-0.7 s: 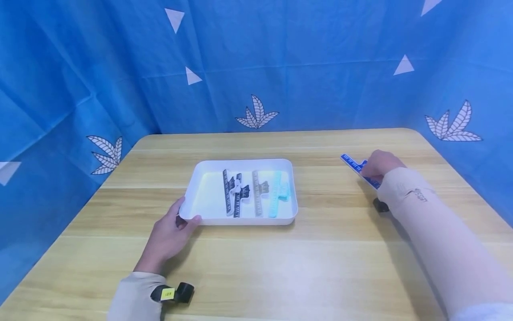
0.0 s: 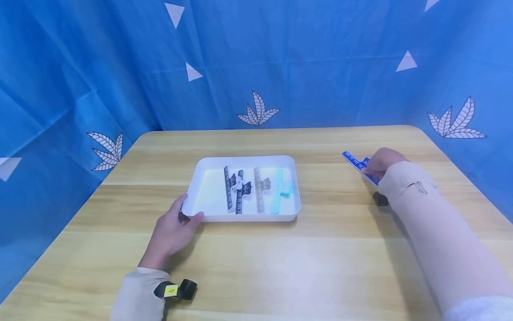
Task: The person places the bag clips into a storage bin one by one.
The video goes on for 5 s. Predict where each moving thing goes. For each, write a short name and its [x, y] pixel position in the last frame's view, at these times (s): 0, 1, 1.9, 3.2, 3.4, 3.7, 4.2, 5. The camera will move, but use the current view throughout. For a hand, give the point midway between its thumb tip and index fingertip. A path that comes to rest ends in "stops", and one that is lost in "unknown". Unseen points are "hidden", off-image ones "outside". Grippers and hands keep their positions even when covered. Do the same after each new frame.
blue and white bag clip: [361, 167] [361, 167] [361, 171] [356, 172] [354, 171] [351, 169] [342, 165] [331, 162]
right hand: [365, 172] [365, 172] [367, 167] [358, 168] [357, 166] [353, 163] [345, 160] [334, 156]

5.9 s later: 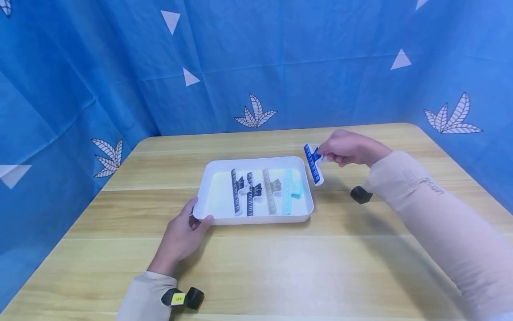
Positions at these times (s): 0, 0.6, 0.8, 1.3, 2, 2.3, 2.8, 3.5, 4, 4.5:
blue and white bag clip: [313, 163] [303, 167] [300, 169] [289, 171] [277, 174] [272, 176] [266, 177] [254, 178] [247, 181] [241, 182]
right hand: [317, 156] [305, 159] [302, 160] [290, 164] [277, 166] [272, 167] [265, 169] [254, 171] [246, 173] [240, 175]

